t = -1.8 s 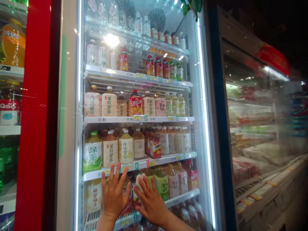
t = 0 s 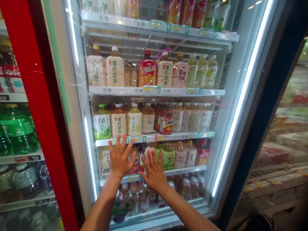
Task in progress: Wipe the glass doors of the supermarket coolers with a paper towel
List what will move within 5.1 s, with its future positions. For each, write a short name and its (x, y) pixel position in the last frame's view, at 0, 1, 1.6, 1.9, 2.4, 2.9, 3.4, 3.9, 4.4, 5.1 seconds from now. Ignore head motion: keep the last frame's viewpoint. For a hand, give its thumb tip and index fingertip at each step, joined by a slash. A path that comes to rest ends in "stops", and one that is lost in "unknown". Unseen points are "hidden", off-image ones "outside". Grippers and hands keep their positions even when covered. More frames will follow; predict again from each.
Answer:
white paper towel: (150, 154) (155, 165) (173, 136) (183, 160) (195, 155) (196, 146) (200, 146) (205, 131) (210, 121) (190, 158)
left hand: (135, 152)/(134, 140) (134, 152)/(134, 140) (147, 153)/(153, 141) (184, 146)/(192, 133) unknown
right hand: (141, 166)/(143, 153) (149, 172)/(150, 159) (160, 152)/(166, 138) (177, 159)/(182, 148) (189, 156)/(195, 146) (186, 152)/(193, 143) (186, 154)/(195, 144) (192, 141)/(203, 131) (196, 132)/(206, 121) (183, 157)/(190, 147)

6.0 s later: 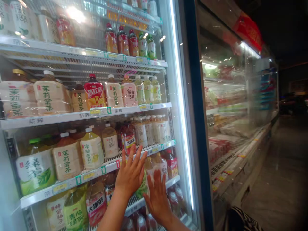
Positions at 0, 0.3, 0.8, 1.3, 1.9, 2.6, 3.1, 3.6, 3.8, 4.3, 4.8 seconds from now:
white paper towel: (155, 175) (152, 146) (111, 150) (93, 167) (104, 149) (122, 155) (135, 154) (149, 135) (160, 132) (135, 145) (97, 147)
left hand: (145, 167)/(147, 152) (142, 170)/(143, 153) (95, 166)/(94, 146) (80, 176)/(82, 157) (79, 177)/(81, 158) (79, 176)/(78, 158) (80, 175)/(80, 157) (105, 159)/(114, 143) (117, 151)/(125, 135) (116, 153)/(124, 137) (48, 168)/(48, 148)
right hand: (147, 178)/(150, 164) (145, 160)/(147, 147) (105, 165)/(102, 150) (93, 182)/(82, 168) (105, 176)/(94, 160) (121, 174)/(114, 157) (136, 176)/(128, 155) (142, 161)/(142, 139) (144, 150)/(154, 130) (122, 168)/(129, 142) (89, 178)/(84, 148)

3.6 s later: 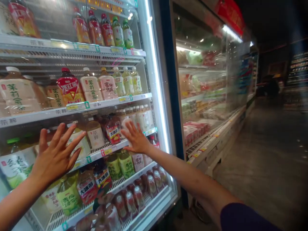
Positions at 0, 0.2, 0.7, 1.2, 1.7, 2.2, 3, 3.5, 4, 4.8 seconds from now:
white paper towel: (127, 125) (136, 122) (113, 136) (76, 140) (38, 156) (13, 136) (39, 133) (66, 159) (66, 140) (78, 162)
left hand: (81, 149)/(85, 135) (94, 142)/(98, 127) (94, 144)/(99, 129) (29, 162)/(23, 145) (12, 169)/(1, 155) (19, 161)/outside (68, 146)/(66, 127) (83, 162)/(79, 144) (84, 157)/(87, 140) (87, 173)/(93, 155)
right hand: (121, 148)/(120, 130) (123, 139)/(131, 121) (103, 156)/(106, 133) (72, 167)/(62, 142) (50, 185)/(27, 165) (40, 168)/(19, 136) (92, 141)/(87, 124) (94, 140)/(87, 124) (96, 158)/(91, 140) unknown

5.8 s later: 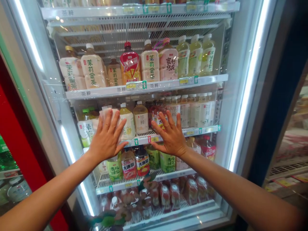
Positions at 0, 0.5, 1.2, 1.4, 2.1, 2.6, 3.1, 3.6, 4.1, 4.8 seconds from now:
white paper towel: (108, 118) (125, 144) (107, 107) (131, 156) (140, 155) (130, 162) (116, 151) (101, 111) (146, 81) (168, 78)
left hand: (129, 147)/(128, 124) (134, 157)/(138, 134) (131, 136)/(128, 114) (140, 171)/(146, 153) (146, 173)/(152, 159) (135, 174)/(142, 160) (121, 160)/(130, 147) (119, 126)/(123, 107) (166, 103)/(171, 78) (184, 107)/(191, 88)
right hand: (150, 142)/(152, 122) (150, 142)/(153, 122) (150, 142)/(153, 121) (150, 142)/(152, 121) (150, 142)/(151, 120) (150, 142)/(153, 120) (150, 141)/(152, 120) (150, 142)/(152, 121) (196, 107)/(209, 86) (198, 108)/(212, 88)

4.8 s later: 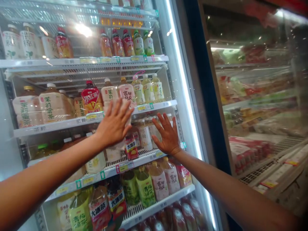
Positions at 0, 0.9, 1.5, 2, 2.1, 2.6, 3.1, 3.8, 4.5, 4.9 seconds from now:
white paper towel: (116, 113) (75, 117) (43, 131) (36, 112) (56, 121) (113, 129) (125, 124) (125, 114) (6, 115) (12, 162)
left hand: (134, 137)/(138, 119) (94, 135)/(89, 113) (60, 137)/(59, 114) (64, 126)/(55, 104) (78, 131)/(70, 110) (125, 134)/(126, 116) (135, 130)/(140, 113) (136, 125)/(137, 106) (53, 135)/(39, 112) (48, 168)/(32, 147)
right hand: (152, 135)/(154, 119) (152, 135)/(152, 120) (151, 136)/(152, 120) (151, 136)/(151, 120) (151, 136)/(152, 120) (151, 136)/(152, 120) (151, 135)/(152, 120) (151, 136)/(157, 117) (151, 137)/(153, 120) (116, 151)/(104, 134)

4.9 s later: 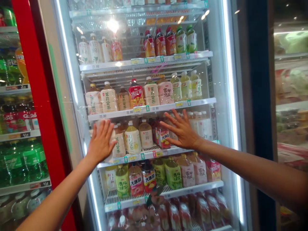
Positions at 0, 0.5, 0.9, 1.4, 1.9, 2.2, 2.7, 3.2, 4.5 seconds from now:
white paper towel: (103, 133) (91, 126) (109, 135) (126, 141) (152, 139) (175, 164) (186, 179) (164, 188) (89, 173)
left hand: (118, 141)/(114, 126) (108, 138)/(100, 123) (122, 149)/(120, 134) (140, 157)/(141, 143) (162, 160)/(166, 144) (184, 176)/(193, 165) (191, 191)/(201, 184) (166, 195)/(180, 188) (104, 180)/(97, 168)
right hand: (164, 136)/(161, 121) (152, 143)/(150, 128) (153, 144)/(151, 129) (153, 144)/(151, 128) (187, 149)/(189, 133) (211, 159)/(217, 143) (206, 159)/(218, 145) (207, 160)/(216, 145) (152, 170)/(155, 156)

